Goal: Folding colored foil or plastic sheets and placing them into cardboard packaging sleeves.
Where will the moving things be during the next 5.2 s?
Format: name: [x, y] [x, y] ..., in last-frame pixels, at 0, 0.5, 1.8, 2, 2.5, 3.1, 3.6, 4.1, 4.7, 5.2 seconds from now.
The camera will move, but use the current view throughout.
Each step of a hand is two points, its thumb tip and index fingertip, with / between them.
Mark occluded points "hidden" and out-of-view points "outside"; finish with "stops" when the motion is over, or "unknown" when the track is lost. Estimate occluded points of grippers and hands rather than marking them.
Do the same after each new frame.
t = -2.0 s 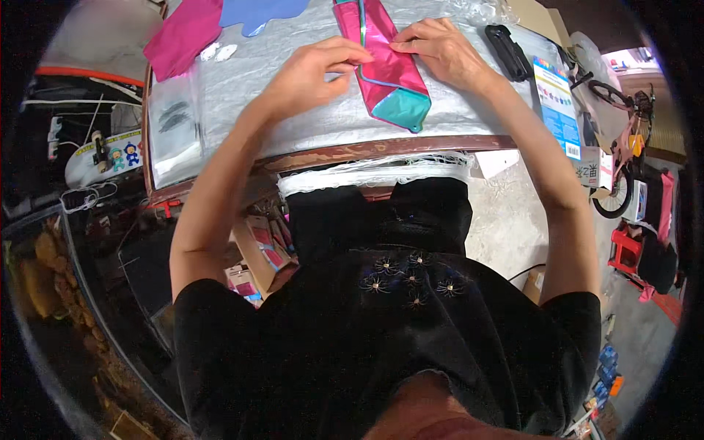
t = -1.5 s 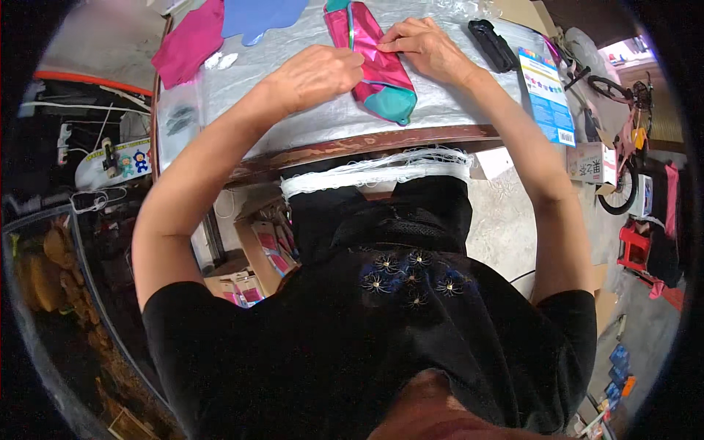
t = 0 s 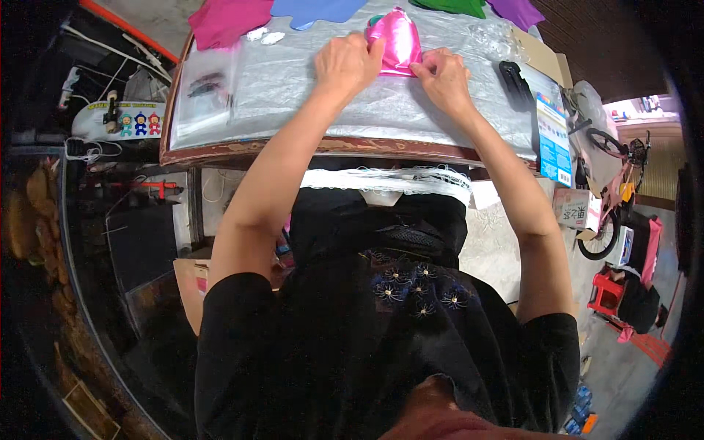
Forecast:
pink and teal foil sheet: [395, 45] [395, 48] [388, 102] [390, 106] [400, 123] [405, 125] [410, 124] [415, 124] [405, 115] [422, 126]
left hand: [384, 47]/[359, 54] [391, 43]/[363, 44] [360, 79]/[377, 74] [369, 86]/[381, 78] [401, 110]/[397, 92] [406, 120]/[401, 102] [415, 117]/[409, 100] [424, 119]/[417, 102] [413, 81]/[411, 78] [439, 102]/[434, 97]
right hand: [413, 67]/[422, 70] [413, 67]/[422, 71] [420, 119]/[421, 118] [422, 118]/[420, 116] [439, 115]/[426, 114] [436, 123]/[426, 119] [445, 111]/[444, 114] [447, 117]/[438, 117] [437, 140]/[433, 143] [450, 119]/[448, 118]

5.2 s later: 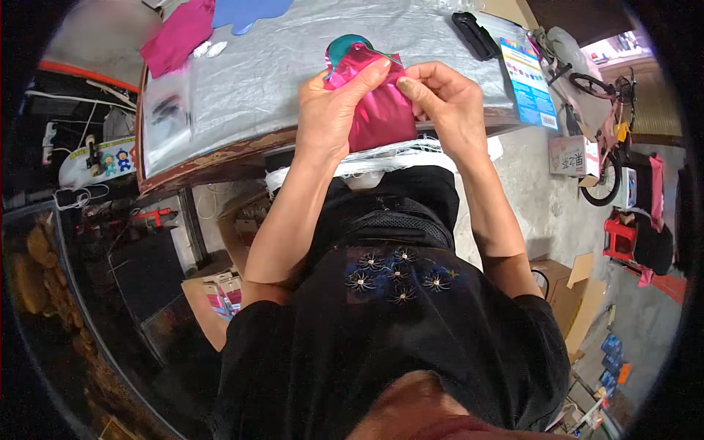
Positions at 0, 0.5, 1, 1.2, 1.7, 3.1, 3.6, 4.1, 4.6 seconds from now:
pink and teal foil sheet: [372, 97] [376, 91] [400, 77] [389, 77] [381, 55] [353, 63] stops
left hand: [382, 67]/[378, 64] [392, 79]/[388, 75] [389, 112]/[390, 97] [358, 66]/[365, 59] [351, 49]/[349, 36] [345, 94]/[330, 95] [349, 84]/[331, 88] [351, 89]/[329, 88] [342, 85]/[331, 87]
right hand: [400, 83]/[400, 82] [410, 69]/[405, 72] [436, 61]/[430, 63] [430, 62]/[423, 62] [422, 51]/[420, 47] [387, 72]/[397, 73] stops

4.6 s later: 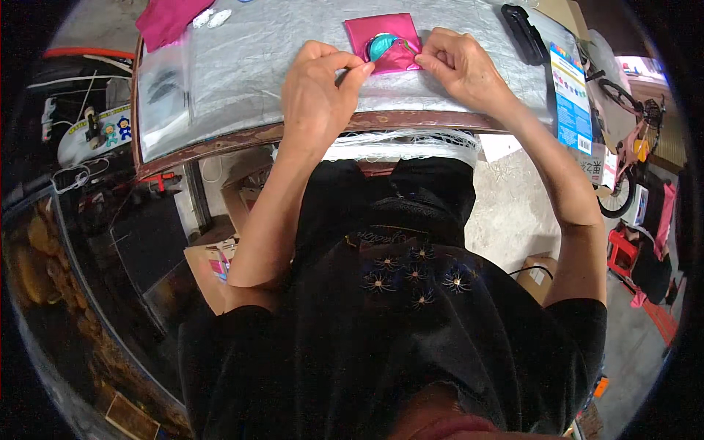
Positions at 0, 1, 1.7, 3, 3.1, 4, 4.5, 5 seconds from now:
pink and teal foil sheet: [383, 43] [379, 40] [379, 42] [396, 56] [401, 57] [418, 70] [517, 45] [602, 112]
cardboard backing card with blue flap: [562, 14] [562, 14] [562, 14] [562, 14] [562, 14] [562, 14] [562, 14] [545, 7]
left hand: [369, 69]/[355, 69] [365, 67]/[354, 69] [355, 82]/[349, 78] [342, 20]/[376, 15] [349, 27]/[384, 27] [381, 35]/[380, 59] [518, 12]/[501, 15] [528, 5]/outside
right hand: [422, 58]/[432, 61] [410, 76]/[394, 66] [418, 75]/[399, 65] [413, 29]/[397, 25] [414, 33]/[399, 29] [453, 40]/[449, 44] [540, 64]/[538, 59] [613, 128]/[611, 120]

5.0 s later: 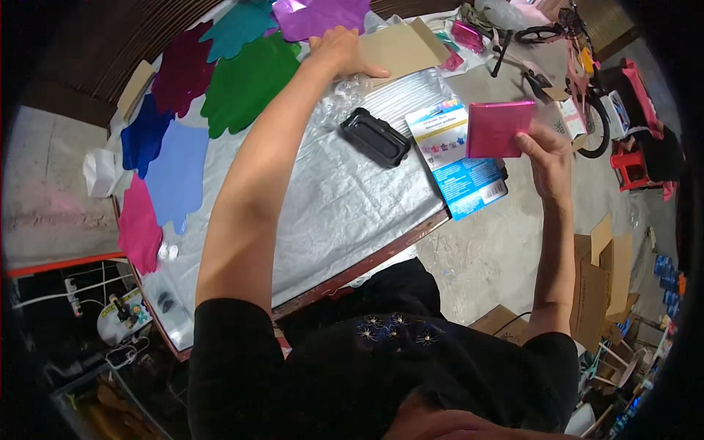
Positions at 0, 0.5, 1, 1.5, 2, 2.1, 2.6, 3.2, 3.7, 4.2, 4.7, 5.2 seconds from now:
pink and teal foil sheet: [499, 130] [497, 132] [398, 171] [266, 209] [266, 211] [267, 211] [264, 218] [262, 217] [265, 219] [272, 208] [270, 216] [268, 216]
cardboard backing card with blue flap: [398, 51] [398, 41] [268, 187] [263, 217] [266, 214] [266, 213] [262, 219] [258, 220] [262, 225] [266, 211] [263, 218] [264, 217]
left hand: [380, 68]/[358, 36] [366, 8]/[367, 3] [223, 174]/[226, 166] [226, 212]/[215, 194] [275, 234]/[250, 202] [275, 234]/[251, 203] [278, 237]/[253, 205] [258, 257]/[224, 213] [276, 240]/[265, 209] [283, 234]/[272, 204] [288, 237]/[272, 202] [278, 240]/[242, 200]
right hand: [519, 137]/[514, 128] [516, 141]/[511, 135] [425, 168]/[418, 165] [277, 203]/[288, 203] [276, 201]/[290, 202] [275, 198]/[290, 197] [289, 220]/[259, 190] [298, 224]/[263, 189] [271, 222]/[273, 190] [305, 184]/[282, 170] [295, 205]/[271, 188] [299, 205]/[275, 191]

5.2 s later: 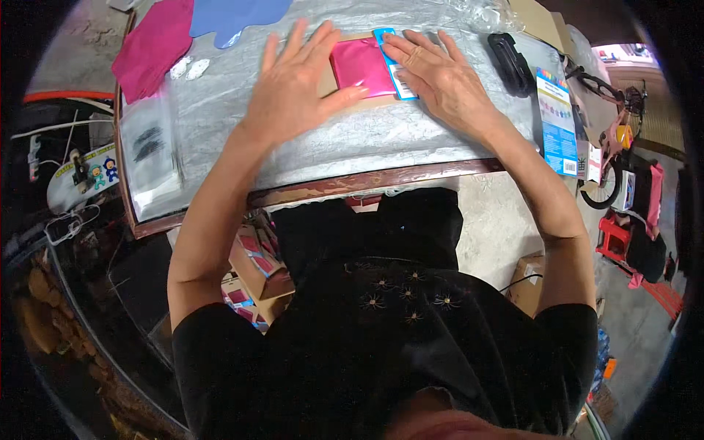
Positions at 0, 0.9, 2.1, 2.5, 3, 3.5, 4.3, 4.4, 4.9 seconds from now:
pink and teal foil sheet: [364, 68] [372, 56] [414, 82] [412, 120] [413, 129] [430, 87] [429, 87] [429, 88] [447, 70]
cardboard backing card with blue flap: [352, 69] [362, 62] [382, 87] [390, 117] [394, 123] [410, 85] [406, 89] [409, 90] [427, 70]
clear plastic bag with printed text: [151, 148] [151, 148] [151, 148] [151, 148] [151, 148] [151, 148] [157, 152] [151, 152] [306, 82]
left hand: [364, 99]/[346, 35] [351, 67]/[326, 19] [312, 82]/[286, 44] [349, 118]/[355, 96] [390, 152]/[380, 127] [198, 147]/[196, 133] [145, 152]/[144, 146] [124, 149]/[121, 147] [310, 54]/[293, 55]
right hand: [406, 76]/[387, 48] [399, 49]/[400, 52] [444, 88]/[430, 80] [449, 124]/[437, 108] [453, 140]/[441, 125] [463, 97]/[451, 86] [459, 95]/[446, 85] [460, 96]/[447, 86] [476, 86]/[464, 78]

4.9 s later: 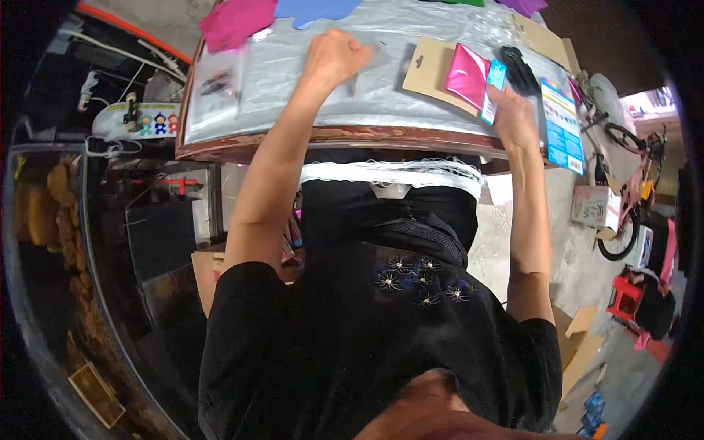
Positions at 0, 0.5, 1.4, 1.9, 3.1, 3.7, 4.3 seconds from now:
pink and teal foil sheet: [469, 76] [462, 81] [453, 87] [446, 65] [407, 74] [385, 63] [446, 56]
cardboard backing card with blue flap: [453, 76] [447, 84] [443, 91] [436, 71] [399, 75] [377, 64] [430, 51]
clear plastic bag with printed text: [357, 68] [356, 75] [356, 78] [357, 75] [345, 76] [333, 67] [385, 47]
left hand: [364, 48]/[351, 49] [379, 81]/[363, 67] [377, 79]/[367, 72] [381, 77]/[372, 72] [374, 80]/[364, 84] [368, 70]/[357, 73] [434, 127]/[374, 31]
right hand: [491, 90]/[482, 83] [486, 89]/[478, 87] [475, 86]/[471, 88] [465, 63]/[458, 65] [423, 71]/[427, 75] [405, 62]/[406, 63] [460, 66]/[448, 56]

